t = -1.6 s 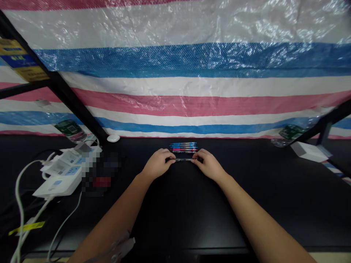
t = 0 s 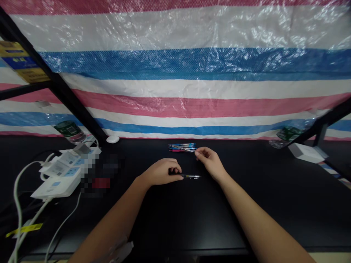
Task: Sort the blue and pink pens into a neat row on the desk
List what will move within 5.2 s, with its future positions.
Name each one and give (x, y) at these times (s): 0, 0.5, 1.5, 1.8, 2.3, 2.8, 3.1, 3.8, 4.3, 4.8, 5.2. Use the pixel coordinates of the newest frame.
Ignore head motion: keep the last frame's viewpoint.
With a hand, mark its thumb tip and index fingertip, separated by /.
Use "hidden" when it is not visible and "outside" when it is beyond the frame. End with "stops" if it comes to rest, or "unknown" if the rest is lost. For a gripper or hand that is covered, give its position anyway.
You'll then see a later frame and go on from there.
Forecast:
black and clear pen: (185, 149) (184, 150) (181, 154) (180, 153) (177, 153) (172, 150) (172, 149) (175, 150) (177, 153) stops
left hand: (183, 178)/(182, 175) (172, 149)/(175, 145) (172, 147)/(173, 149) (179, 153)/(179, 148) (180, 154)/(179, 152) (168, 143)/(168, 149) (170, 144)/(170, 149) (174, 148)/(172, 149) (178, 151)/(175, 153) (181, 154)/(180, 154) (182, 155)/(181, 154)
right hand: (195, 153)/(196, 152) (197, 150)/(190, 156) (190, 156)/(188, 158) (190, 156)/(185, 156) (186, 161)/(184, 159) (188, 159)/(184, 160) (188, 159)/(185, 161) (191, 158)/(191, 157) (190, 158)/(191, 158) (188, 159)/(189, 160) (187, 159)/(188, 163)

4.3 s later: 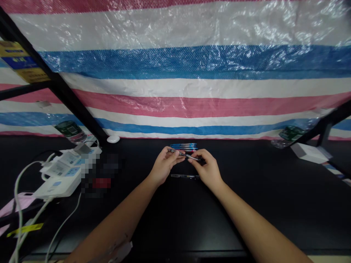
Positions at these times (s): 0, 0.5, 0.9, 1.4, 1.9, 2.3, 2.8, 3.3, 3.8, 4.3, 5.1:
black and clear pen: (178, 153) (179, 155) (179, 155) (181, 155) (187, 152) (188, 152) (187, 153) (187, 151) (186, 152) (185, 164) (187, 171)
left hand: (178, 151)/(176, 153) (182, 154)/(181, 154) (182, 155)/(182, 154) (181, 155)/(182, 155) (180, 155)/(178, 150) (182, 156)/(180, 151) (182, 156)/(180, 152) (179, 154)/(178, 151) (180, 154)/(178, 152) (182, 159)/(181, 153) (186, 177)/(189, 172)
right hand: (191, 158)/(192, 158) (188, 160)/(189, 160) (188, 160)/(188, 163) (190, 157)/(187, 166) (206, 146)/(194, 148) (208, 145)/(200, 148) (209, 144)/(198, 149) (207, 145)/(198, 149) (206, 147)/(194, 149) (192, 163)/(190, 164) (195, 154)/(193, 150)

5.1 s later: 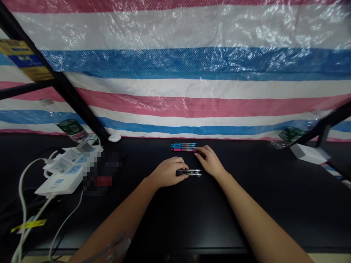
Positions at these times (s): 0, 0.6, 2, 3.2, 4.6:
left hand: (187, 176)/(190, 171) (190, 177)/(192, 171) (171, 144)/(173, 145) (179, 149)/(176, 152) (183, 153)/(181, 151)
right hand: (196, 153)/(193, 149) (196, 152)/(194, 153) (196, 151)/(193, 151) (192, 158)/(191, 157) (191, 158)/(186, 156)

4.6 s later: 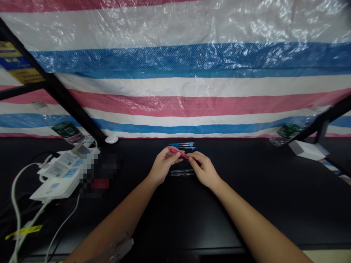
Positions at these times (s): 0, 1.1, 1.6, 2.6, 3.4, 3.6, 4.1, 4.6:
right hand: (189, 159)/(183, 156) (187, 160)/(187, 158) (185, 160)/(187, 162) (189, 158)/(186, 162) (191, 157)/(190, 165) (191, 155)/(188, 164) (195, 153)/(188, 157) (195, 151)/(192, 159)

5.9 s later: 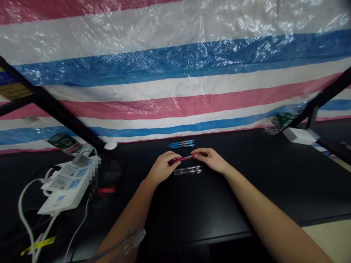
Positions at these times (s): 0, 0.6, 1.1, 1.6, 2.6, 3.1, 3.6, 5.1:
blue pen: (182, 145) (182, 145) (182, 145) (183, 146) (183, 151) (184, 151) (180, 151) (174, 149)
left hand: (181, 161)/(184, 158) (187, 175)/(188, 165) (189, 174)/(190, 164) (183, 158)/(184, 160) (170, 147)/(171, 147) (171, 147)/(173, 148) (178, 152)/(177, 150) (175, 149)/(172, 149)
right hand: (194, 156)/(191, 155) (192, 162)/(192, 163) (193, 150)/(191, 143) (195, 147)/(195, 149) (194, 148)/(189, 153) (190, 155)/(191, 152) (189, 157)/(187, 151) (191, 155)/(189, 153)

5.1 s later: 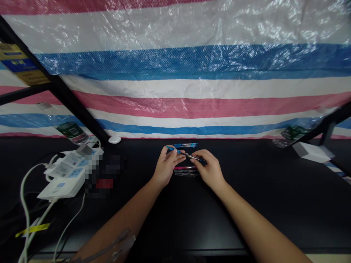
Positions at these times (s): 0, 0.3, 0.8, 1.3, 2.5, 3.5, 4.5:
blue pen: (177, 150) (173, 148) (181, 155) (183, 156) (188, 153) (189, 152) (190, 165)
left hand: (177, 150)/(175, 149) (173, 148)/(171, 148) (183, 155)/(182, 153) (184, 156)/(183, 153) (182, 156)/(180, 151) (183, 156)/(180, 151) (189, 178)/(191, 164)
right hand: (194, 158)/(192, 156) (196, 157)/(195, 156) (192, 159)/(191, 158) (193, 157)/(194, 170) (207, 147)/(198, 149) (208, 147)/(198, 149) (197, 156)/(194, 156)

